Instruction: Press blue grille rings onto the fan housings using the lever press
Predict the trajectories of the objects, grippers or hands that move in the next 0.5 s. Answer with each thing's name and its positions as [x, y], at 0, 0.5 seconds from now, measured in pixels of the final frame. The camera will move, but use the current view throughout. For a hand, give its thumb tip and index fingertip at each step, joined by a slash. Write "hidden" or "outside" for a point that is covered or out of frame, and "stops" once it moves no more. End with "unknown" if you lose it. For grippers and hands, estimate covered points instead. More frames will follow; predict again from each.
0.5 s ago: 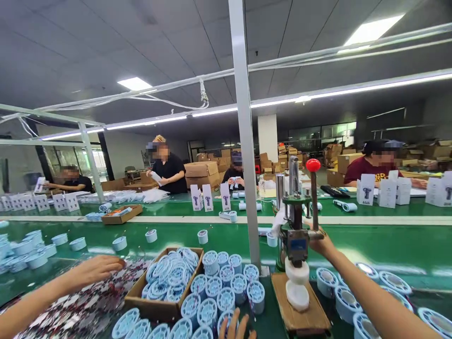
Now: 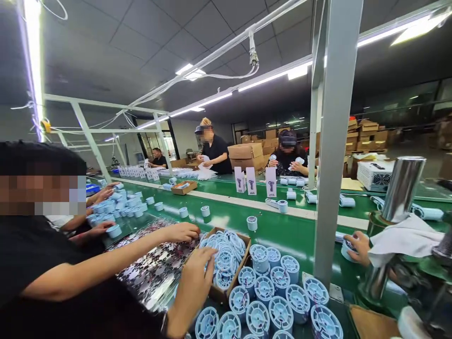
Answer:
light blue fan housing: [439, 278] outside
left hand: [211, 260]/[220, 254] [242, 220]/[238, 216]

